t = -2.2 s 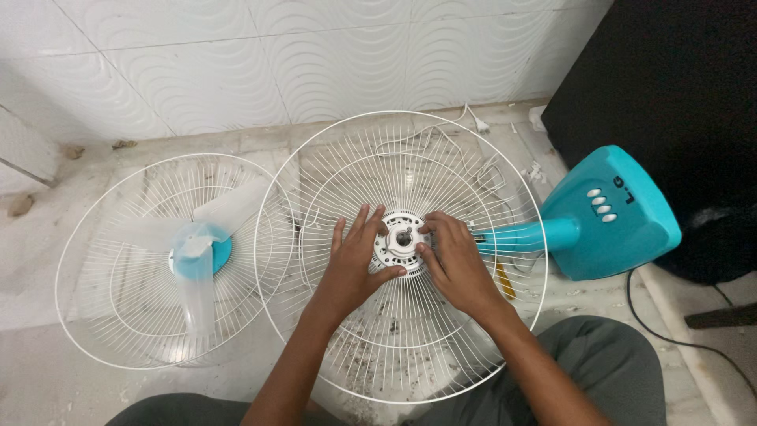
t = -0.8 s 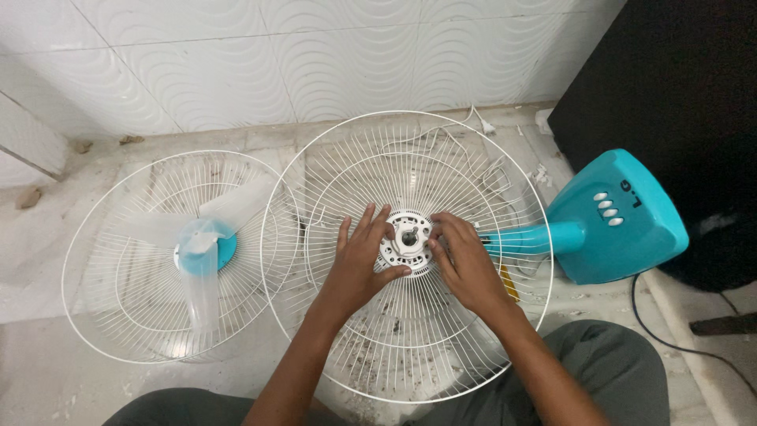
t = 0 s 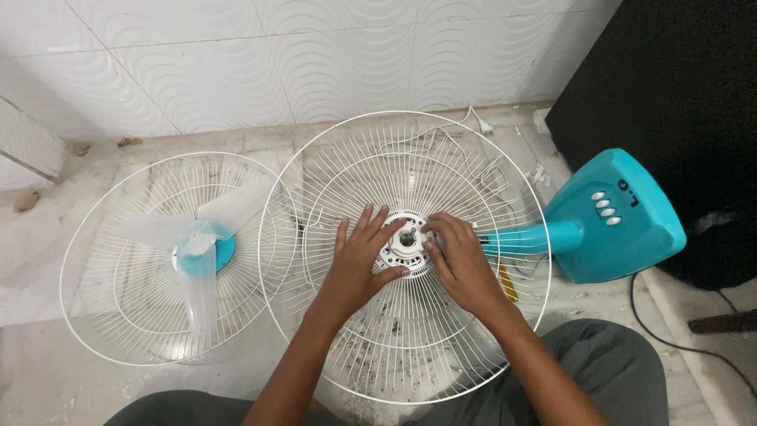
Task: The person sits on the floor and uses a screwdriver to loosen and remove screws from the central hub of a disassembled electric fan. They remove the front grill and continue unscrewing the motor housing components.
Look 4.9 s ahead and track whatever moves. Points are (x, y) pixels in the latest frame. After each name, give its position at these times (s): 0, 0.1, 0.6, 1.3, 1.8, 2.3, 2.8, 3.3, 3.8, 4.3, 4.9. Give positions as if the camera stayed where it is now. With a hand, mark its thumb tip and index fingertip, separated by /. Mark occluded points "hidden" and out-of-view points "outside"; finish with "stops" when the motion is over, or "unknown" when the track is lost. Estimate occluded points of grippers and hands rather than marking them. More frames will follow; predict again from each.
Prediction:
left hand: (409, 277)/(404, 223) (409, 278)/(402, 224) (408, 278)/(387, 214) (409, 276)/(401, 220) (410, 276)/(392, 234) (411, 278)/(389, 213) (410, 278)/(393, 231) (411, 277)/(389, 212) (410, 277)/(394, 230) (410, 277)/(392, 220) (407, 265)/(391, 217)
right hand: (424, 243)/(425, 230) (426, 244)/(429, 228) (412, 264)/(427, 242) (407, 267)/(421, 228) (409, 266)/(431, 221) (407, 267)/(424, 229) (408, 268)/(427, 230) (407, 268)/(425, 230) (407, 267)/(427, 225) (409, 268)/(426, 230) (405, 266)/(428, 214)

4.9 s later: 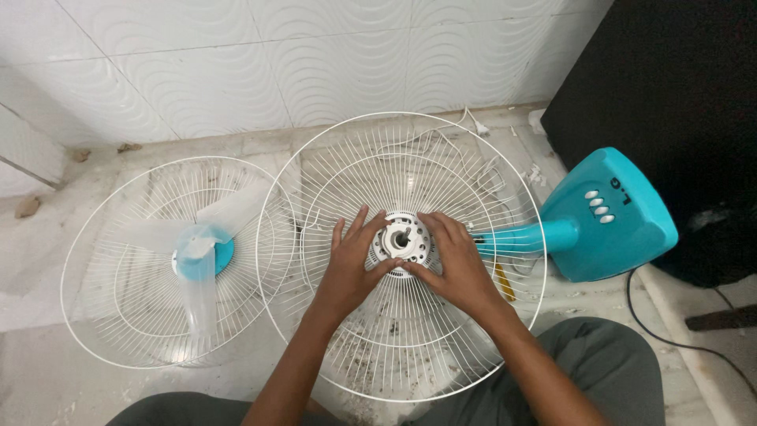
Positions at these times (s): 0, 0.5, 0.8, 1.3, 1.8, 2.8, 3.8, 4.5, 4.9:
white plastic lock nut: (400, 240) (401, 237) (404, 239) (377, 236) (197, 225) hidden hidden hidden hidden
left hand: (402, 266)/(386, 219) (409, 260)/(392, 222) (411, 262)/(398, 223) (399, 242)/(380, 200) (184, 227)/(193, 218) (231, 232)/(236, 229) (272, 238)/(279, 223) (272, 244)/(288, 228) (250, 237)/(277, 217)
right hand: (400, 267)/(422, 215) (404, 280)/(417, 223) (404, 284)/(418, 221) (405, 280)/(420, 224) (404, 273)/(419, 222) (402, 273)/(414, 222) (511, 255)/(536, 223) (535, 244)/(517, 230) (554, 248)/(524, 226)

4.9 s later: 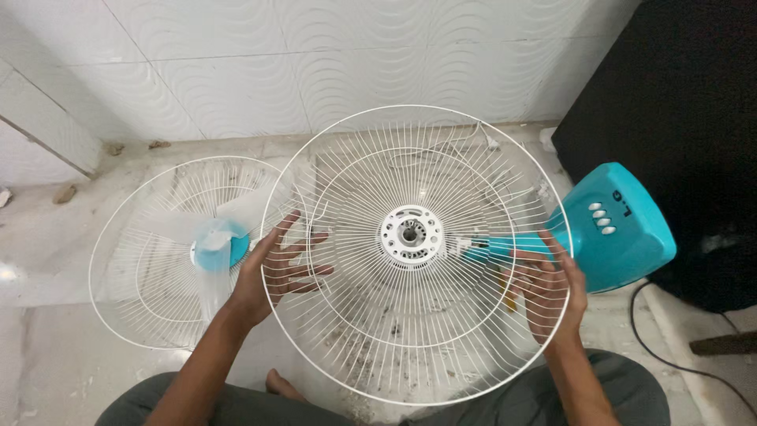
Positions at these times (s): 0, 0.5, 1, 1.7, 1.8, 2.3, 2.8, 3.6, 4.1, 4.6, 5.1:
wire fan grille with white ring hub: (412, 239) (378, 201) (224, 164) (195, 213) (200, 212) (215, 212) stops
yellow screwdriver: (507, 293) (507, 293) (507, 293) (507, 293) (507, 293) (507, 293) (507, 293) (492, 285) (502, 295) (498, 297) (494, 304)
left hand: (272, 230)/(298, 214) (222, 236)/(254, 205) (154, 263)/(138, 244) (185, 296)/(165, 299) (191, 298)/(180, 295) (195, 287)/(159, 323) (279, 250)/(221, 235) (404, 284)/(385, 238) (380, 266)/(381, 249) (383, 266)/(389, 247) (379, 268)/(387, 257)
right hand: (570, 258)/(540, 235) (584, 258)/(532, 239) (572, 255)/(526, 242) (572, 254)/(525, 240) (573, 254)/(526, 239) (572, 248)/(541, 255) (526, 266)/(524, 278) (481, 295)/(493, 296) (523, 246)/(510, 257) (523, 255)/(514, 267) (522, 260)/(511, 273)

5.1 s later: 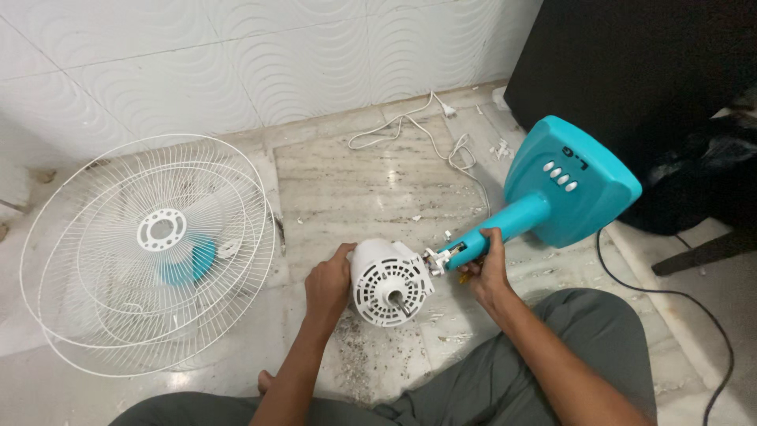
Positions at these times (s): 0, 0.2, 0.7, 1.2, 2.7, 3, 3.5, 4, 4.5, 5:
yellow screwdriver: (465, 277) (460, 276) (457, 267) (470, 281) (443, 263) (442, 262) (441, 267) (443, 264) (424, 244) (421, 246)
left hand: (346, 263)/(353, 250) (361, 284)/(356, 280) (356, 288)/(356, 274) (347, 257)/(345, 241) (399, 275)/(393, 249) (398, 273)/(397, 253) (405, 266)/(397, 249) (401, 256)/(400, 247) (412, 265)/(399, 246) (407, 267)/(397, 250)
right hand: (485, 230)/(477, 243) (485, 231)/(477, 247) (485, 230)/(475, 239) (481, 229)/(471, 240) (440, 262)/(442, 255) (439, 260)/(440, 256) (439, 265)/(440, 260) (443, 262)/(442, 258) (420, 248)/(424, 243) (422, 252)/(425, 238)

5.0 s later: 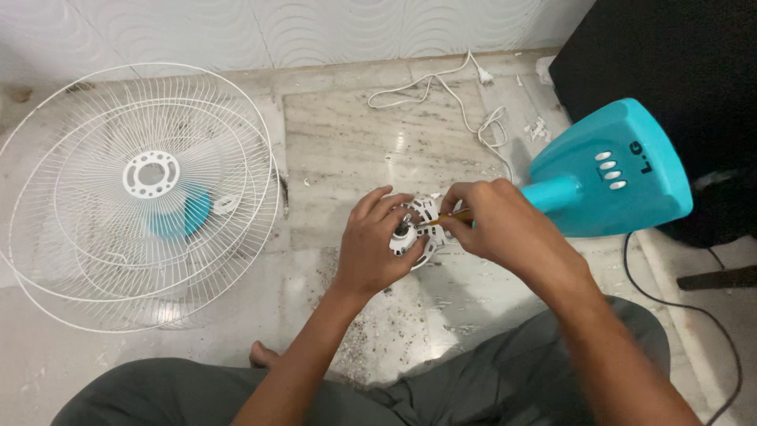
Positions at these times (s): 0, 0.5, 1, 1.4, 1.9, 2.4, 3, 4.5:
yellow screwdriver: (445, 219) (424, 218) (422, 221) (421, 217) (416, 216) (420, 217) hidden (417, 214)
left hand: (422, 240)/(414, 220) (424, 238)/(412, 212) (425, 237)/(400, 200) stops
right hand: (444, 226)/(448, 211) (444, 218)/(445, 214) (442, 223)/(445, 213) (443, 221)/(440, 214) (454, 221)/(445, 220) (446, 220)/(450, 215) (438, 219)/(443, 223) (438, 214)/(432, 210)

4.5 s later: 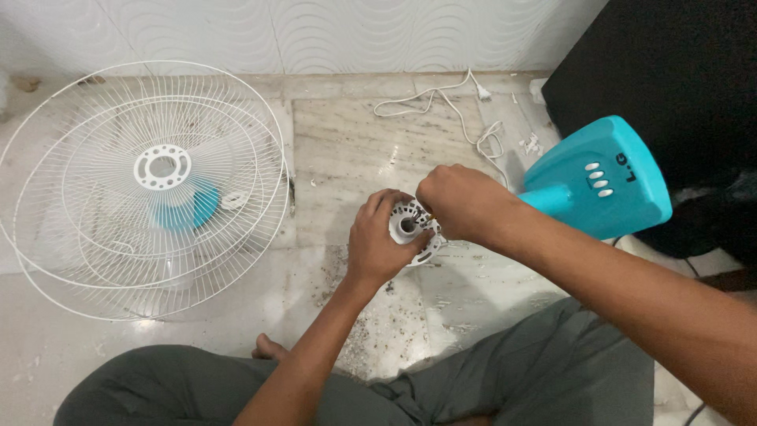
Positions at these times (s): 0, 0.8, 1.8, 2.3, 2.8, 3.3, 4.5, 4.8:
left hand: (429, 236)/(407, 201) (431, 236)/(406, 202) (430, 235)/(415, 212) (421, 235)/(415, 215) (420, 236)/(415, 218) (419, 237)/(412, 215) stops

